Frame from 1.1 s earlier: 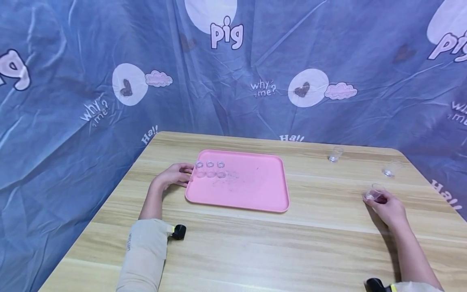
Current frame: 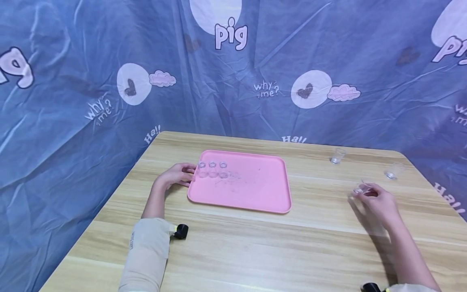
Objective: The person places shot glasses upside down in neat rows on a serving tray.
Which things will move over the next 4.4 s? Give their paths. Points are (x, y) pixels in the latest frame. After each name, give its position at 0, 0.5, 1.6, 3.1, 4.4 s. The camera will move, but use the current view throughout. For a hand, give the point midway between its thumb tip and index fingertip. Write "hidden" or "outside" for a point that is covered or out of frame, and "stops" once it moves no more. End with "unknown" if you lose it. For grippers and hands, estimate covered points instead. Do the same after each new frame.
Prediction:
clear shot glass: (363, 187) (344, 176) (306, 163) (260, 157) (242, 166)
right hand: (367, 191) (348, 180) (308, 165) (262, 160) (251, 167)

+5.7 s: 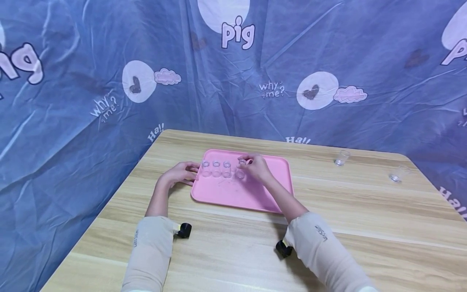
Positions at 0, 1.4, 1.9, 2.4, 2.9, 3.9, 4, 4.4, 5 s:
right hand: (243, 163) (238, 166) (250, 157) (290, 149) (328, 151) (354, 160) (354, 159) (349, 160) (348, 162)

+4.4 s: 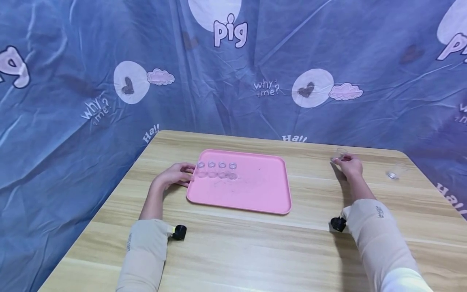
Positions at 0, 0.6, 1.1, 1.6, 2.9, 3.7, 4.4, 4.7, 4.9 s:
clear shot glass: (339, 156) (339, 156) (341, 150) (332, 148) (289, 149) (267, 156) (255, 160) stops
right hand: (345, 158) (345, 160) (345, 155) (335, 153) (293, 155) (270, 159) (258, 164) (259, 167) (260, 167)

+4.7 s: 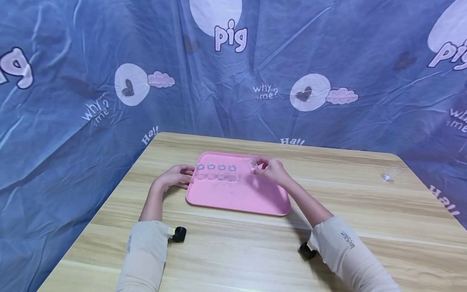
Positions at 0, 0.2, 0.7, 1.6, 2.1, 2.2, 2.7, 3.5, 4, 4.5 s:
clear shot glass: (252, 164) (251, 165) (248, 168) (243, 172) stops
right hand: (257, 169) (259, 169) (257, 167) (245, 166) (245, 168) (245, 168) (245, 169) (244, 170) (262, 161) (320, 150)

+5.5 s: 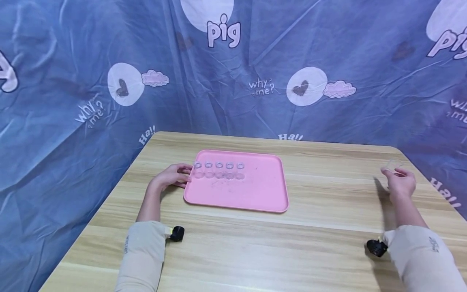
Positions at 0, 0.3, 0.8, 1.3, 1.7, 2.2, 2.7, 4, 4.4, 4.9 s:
clear shot glass: (389, 167) (390, 167) (388, 166) (387, 166) (389, 166) (384, 167) (380, 168) (327, 155) (306, 155) (283, 155)

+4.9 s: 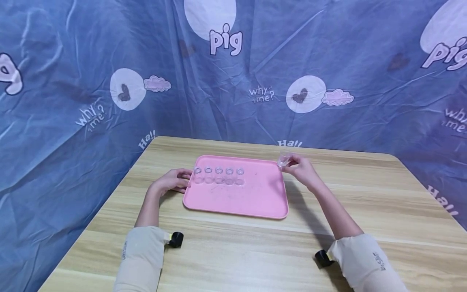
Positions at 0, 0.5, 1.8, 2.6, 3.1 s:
clear shot glass: (284, 161) (269, 162) (259, 168) (253, 177) hidden
right hand: (287, 166) (272, 168) (269, 173) (255, 172) unknown

